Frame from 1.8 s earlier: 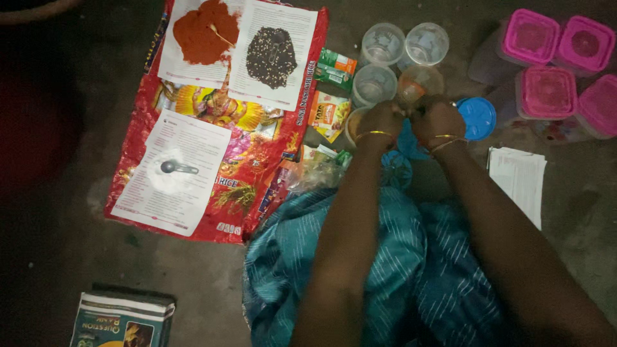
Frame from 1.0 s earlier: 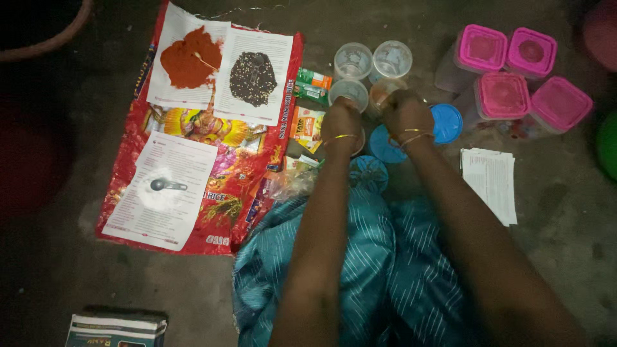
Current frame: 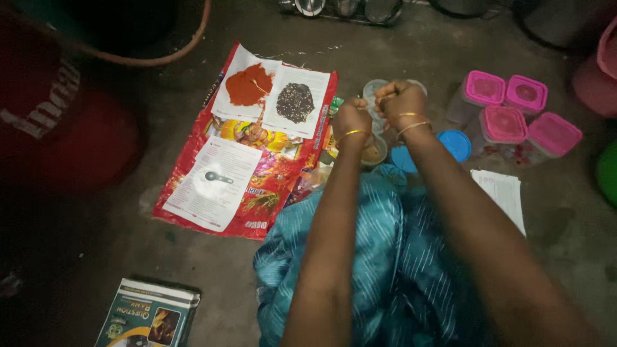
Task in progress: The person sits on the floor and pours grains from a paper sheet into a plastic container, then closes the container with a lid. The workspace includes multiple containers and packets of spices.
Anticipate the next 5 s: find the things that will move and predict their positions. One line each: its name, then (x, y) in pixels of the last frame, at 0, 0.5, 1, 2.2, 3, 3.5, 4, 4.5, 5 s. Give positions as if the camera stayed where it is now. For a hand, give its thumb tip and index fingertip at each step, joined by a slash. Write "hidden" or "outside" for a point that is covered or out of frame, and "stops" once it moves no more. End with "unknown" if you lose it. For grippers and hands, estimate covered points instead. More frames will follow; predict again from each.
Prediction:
clear plastic container with yellow grains: (372, 150) (372, 150) (372, 150) (372, 150) (356, 126) (368, 99) (370, 96) (384, 108) (385, 116)
left hand: (361, 109)/(363, 103) (343, 106)/(341, 109) (326, 131)/(321, 138) (330, 130)/(327, 134) (341, 117)/(334, 116) (347, 92)/(346, 102) (336, 103)/(359, 101) (355, 118)/(372, 108) (358, 110)/(375, 105)
right hand: (382, 98)/(378, 95) (388, 94)/(387, 93) (367, 104)/(367, 107) (387, 87)/(388, 92) (374, 124)/(377, 122) (382, 102)/(385, 98) (390, 109)/(396, 92) (405, 100)/(407, 97) (408, 80)/(398, 87)

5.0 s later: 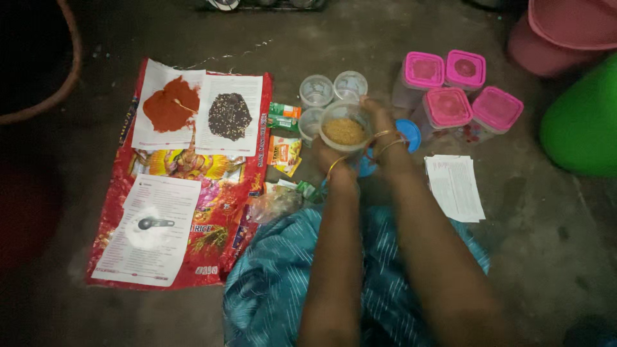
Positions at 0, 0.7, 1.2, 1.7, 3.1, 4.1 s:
clear plastic container with yellow grains: (345, 128) (337, 106) (327, 108) (329, 108) (350, 102) (357, 103)
round blue lid: (408, 135) (408, 135) (408, 135) (408, 135) (391, 133) (393, 131)
left hand: (316, 131)/(332, 121) (299, 115)/(321, 102) (294, 114)/(315, 101) (307, 108)/(324, 96) (314, 103)/(329, 100) (321, 102)/(336, 101)
right hand: (363, 96)/(354, 102) (371, 96)/(363, 85) (360, 87)/(349, 83) (353, 86)/(343, 80) (391, 142)/(402, 133) (390, 148)/(405, 117)

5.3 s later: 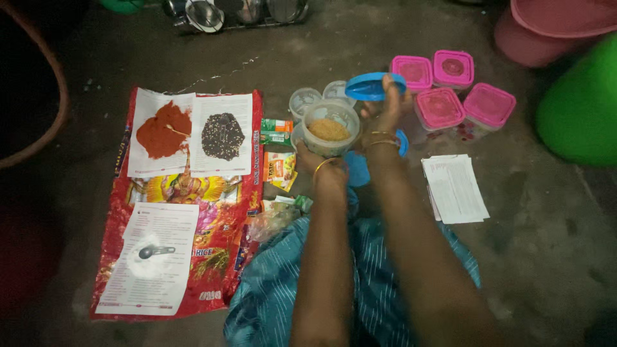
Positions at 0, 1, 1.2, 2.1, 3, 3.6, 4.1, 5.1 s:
clear plastic container with yellow grains: (330, 129) (323, 135) (317, 134) (319, 130) (276, 117) (289, 105) (283, 106) (280, 109)
round blue lid: (374, 87) (344, 108) (331, 114) (342, 89) (319, 175) hidden hidden hidden
left hand: (298, 141)/(317, 128) (284, 146)/(303, 130) (281, 145)/(303, 136) (282, 141)/(302, 126) (244, 142)/(258, 117) (256, 127)/(273, 114) (249, 127)/(266, 114) (246, 129)/(265, 114)
right hand: (390, 78)/(401, 80) (348, 105)/(368, 99) (334, 121)/(351, 109) (351, 108)/(355, 99) (324, 124)/(330, 130) (318, 158)/(319, 146) (307, 151)/(311, 149) (297, 185)/(302, 177)

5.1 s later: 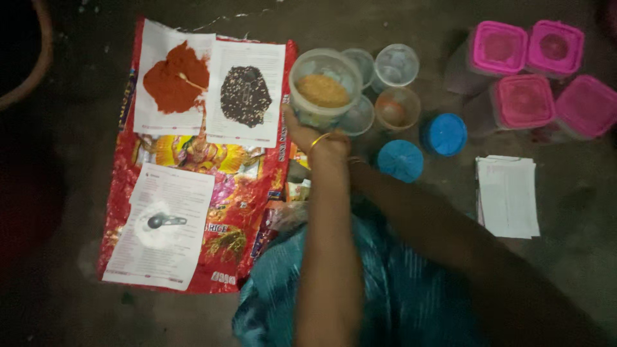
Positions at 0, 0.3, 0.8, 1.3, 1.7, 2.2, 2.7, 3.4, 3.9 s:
clear plastic container with yellow grains: (325, 87) (327, 82) (330, 78) (317, 85) (311, 89) (328, 94) (329, 97) (373, 114) (356, 103)
round blue lid: hidden hidden hidden hidden hidden (393, 72) (403, 77) (434, 81) (380, 91)
left hand: (281, 109)/(304, 88) (285, 104)/(304, 89) (286, 101)/(309, 85) (278, 110)/(298, 91) (276, 115)/(287, 89) (286, 117)/(304, 93) (287, 119)/(305, 93) (328, 129)/(347, 105) (314, 115)/(340, 98)
right hand: (326, 172)/(332, 162) (324, 175)/(331, 161) (321, 177)/(328, 157) (331, 170)/(339, 141) (331, 136)/(347, 92) (389, 67)/(410, 57) (416, 71)/(429, 65) (453, 97)/(476, 85) (368, 121)/(424, 94)

